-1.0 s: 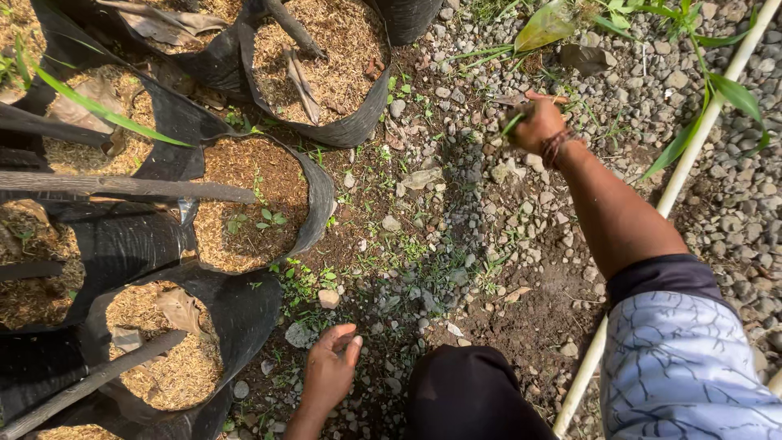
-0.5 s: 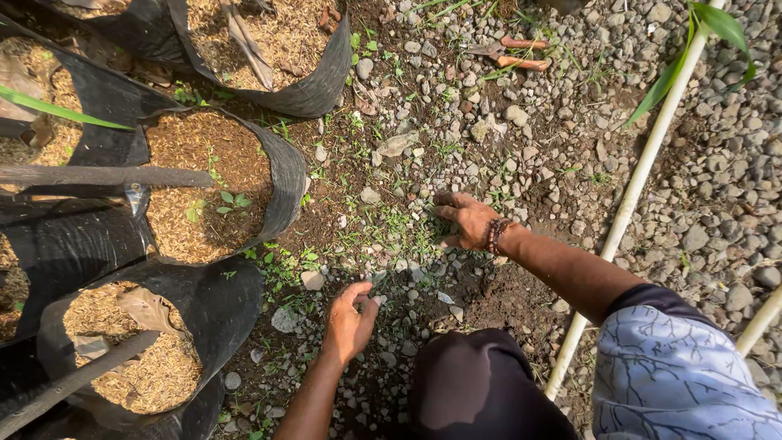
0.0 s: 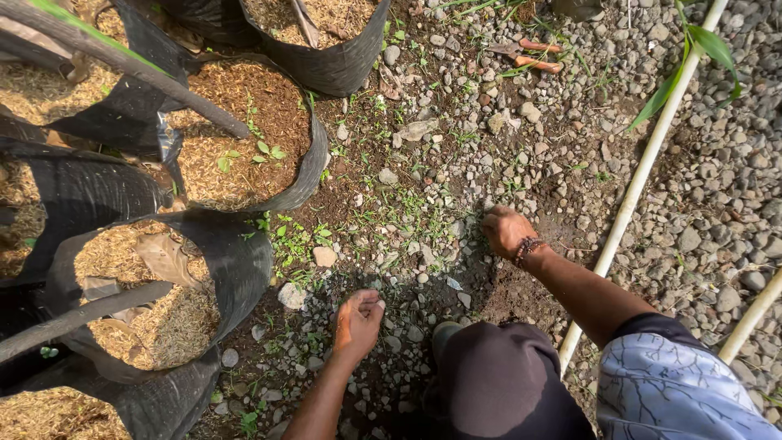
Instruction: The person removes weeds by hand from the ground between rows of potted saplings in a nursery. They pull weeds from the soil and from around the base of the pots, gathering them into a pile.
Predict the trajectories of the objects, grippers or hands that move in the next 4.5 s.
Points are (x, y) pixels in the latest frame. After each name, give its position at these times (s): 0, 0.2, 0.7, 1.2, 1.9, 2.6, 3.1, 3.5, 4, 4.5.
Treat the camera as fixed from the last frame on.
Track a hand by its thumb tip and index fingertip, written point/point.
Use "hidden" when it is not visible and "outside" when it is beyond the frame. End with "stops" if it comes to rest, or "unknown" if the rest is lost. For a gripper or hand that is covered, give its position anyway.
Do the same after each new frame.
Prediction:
small bunch of pulled grassy weeds: hidden hidden hidden hidden hidden hidden (416, 274) (544, 335) outside hidden
small tuft of green weeds: hidden hidden hidden hidden hidden hidden hidden (474, 374) outside hidden
left hand: (381, 302)/(376, 293) (380, 310)/(375, 302) (375, 309)/(370, 301) (380, 306)/(376, 300) (367, 314)/(354, 300) (308, 279)/(300, 267) (320, 291)/(322, 287) (486, 375)/(481, 373) outside outside
right hand: (483, 220)/(477, 217) (449, 232)/(440, 222) (417, 243)/(410, 238) (421, 218)/(414, 207) (377, 223)/(369, 215) (339, 246)/(328, 249) (419, 277)/(407, 272) (530, 339)/(517, 333) outside outside

